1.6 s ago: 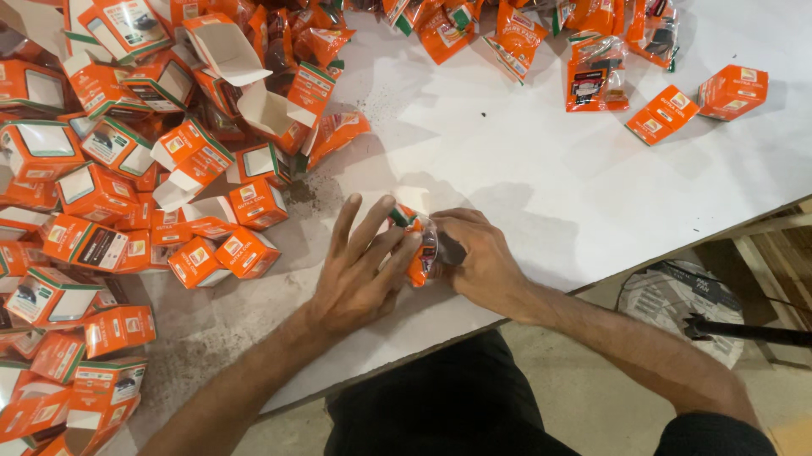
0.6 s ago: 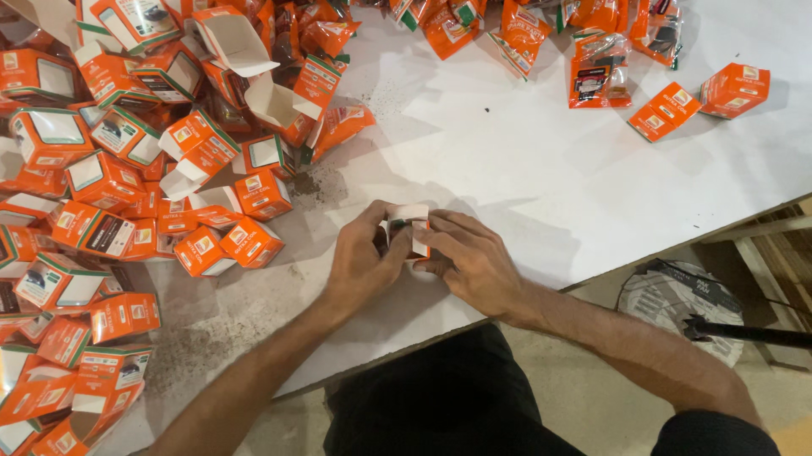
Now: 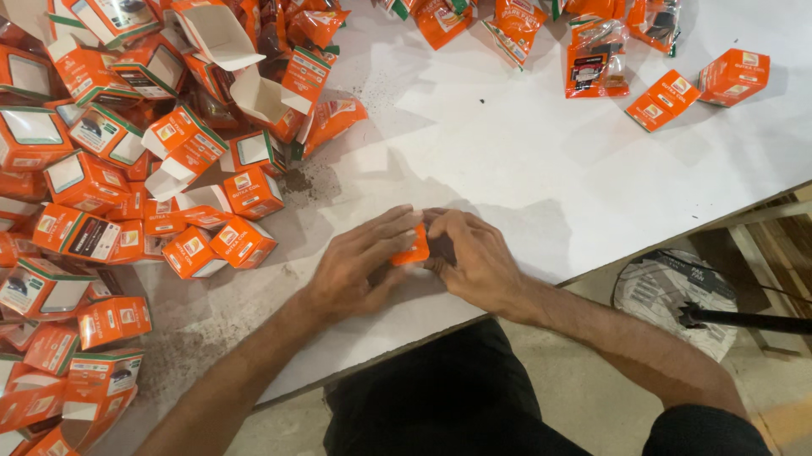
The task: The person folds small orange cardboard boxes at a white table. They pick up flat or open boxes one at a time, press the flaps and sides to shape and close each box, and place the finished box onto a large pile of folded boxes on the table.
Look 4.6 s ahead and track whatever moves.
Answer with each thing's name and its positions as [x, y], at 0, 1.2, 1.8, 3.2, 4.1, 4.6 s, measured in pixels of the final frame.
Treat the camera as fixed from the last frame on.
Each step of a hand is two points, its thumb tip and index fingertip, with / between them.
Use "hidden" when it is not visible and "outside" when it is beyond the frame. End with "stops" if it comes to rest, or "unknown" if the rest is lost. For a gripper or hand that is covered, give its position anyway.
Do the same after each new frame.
small orange cardboard box: [304, 76] [357, 64] [435, 204] [429, 223] [438, 227] [284, 184]
orange and clear plastic packet: [331, 122] [345, 114] [351, 211] [424, 224] hidden hidden
left hand: [403, 263]/[410, 234] [354, 151]/[344, 110] [372, 222]/[345, 206] [425, 228]/[422, 219] [425, 255]/[434, 233] [300, 210]/[301, 190]
right hand: [418, 259]/[434, 233] [377, 78]/[366, 29] [420, 233]/[454, 172] [454, 252]/[439, 215] [454, 248]/[470, 225] [369, 217]/[361, 159]

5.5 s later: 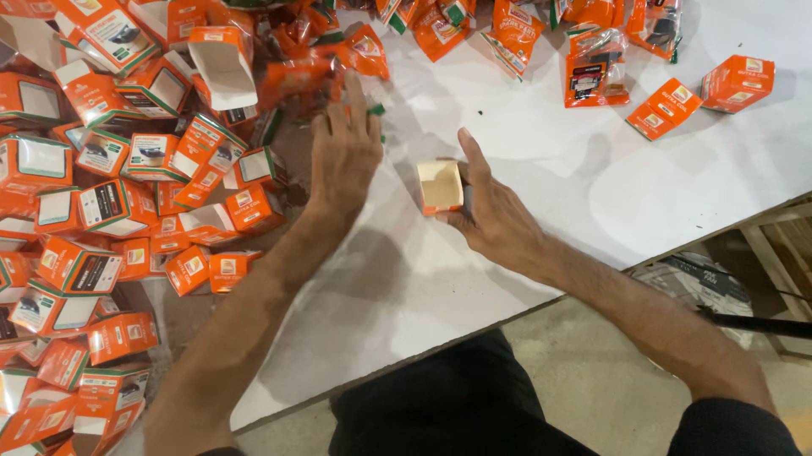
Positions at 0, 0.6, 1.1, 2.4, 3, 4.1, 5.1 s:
small orange cardboard box: [440, 187] [433, 242] [427, 243] [421, 240] [255, 187] [64, 140] [64, 140]
small orange cardboard box: [207, 152] [207, 152] [207, 152] [207, 152] [207, 152] [422, 230] [410, 228]
orange and clear plastic packet: [353, 104] [424, 258] [416, 238] hidden hidden hidden hidden
orange and clear plastic packet: hidden [347, 133] [347, 133] [347, 133] [347, 133] [372, 180] [413, 229]
left hand: [358, 129]/[351, 121] [405, 262]/[402, 257] [412, 239]/[399, 217] [416, 255]/[417, 236] [298, 211]/[290, 195] [378, 196]/[365, 182] [412, 225]/[412, 213]
right hand: [435, 219]/[458, 137] [431, 265]/[427, 215] [422, 268]/[427, 217] [425, 258]/[448, 225] [423, 259]/[442, 195] [425, 261]/[437, 212] [422, 260]/[429, 211]

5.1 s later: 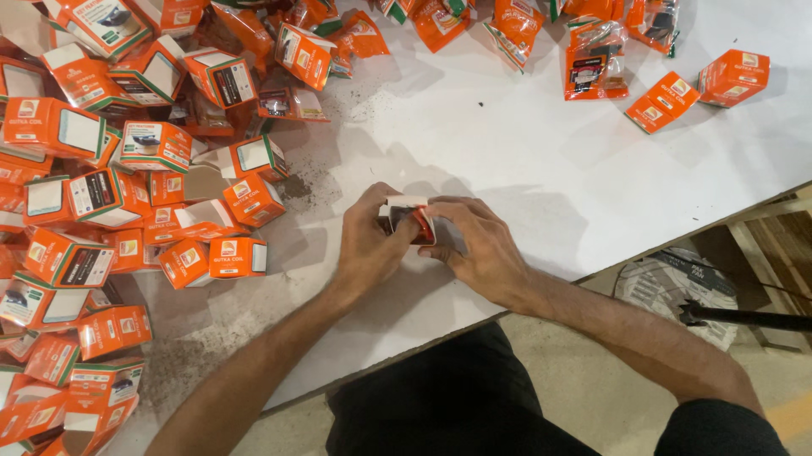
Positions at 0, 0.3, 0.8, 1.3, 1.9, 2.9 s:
small orange cardboard box: [409, 222] [409, 216] [419, 226] [430, 231] [408, 222] hidden
small orange cardboard box: [256, 157] [256, 157] [256, 157] [256, 157] [256, 157] [421, 189]
orange and clear plastic packet: [291, 103] [291, 103] [291, 103] [291, 103] [291, 103] [341, 161]
left hand: [410, 218]/[410, 207] [394, 217]/[408, 214] [411, 247]/[417, 218] [409, 249]/[410, 244] [391, 256]/[401, 236] [345, 182]/[340, 117]
right hand: [420, 254]/[428, 204] [433, 247]/[416, 199] [432, 242]/[439, 210] [438, 243]/[442, 206] [414, 244]/[404, 182] [422, 228]/[431, 172]

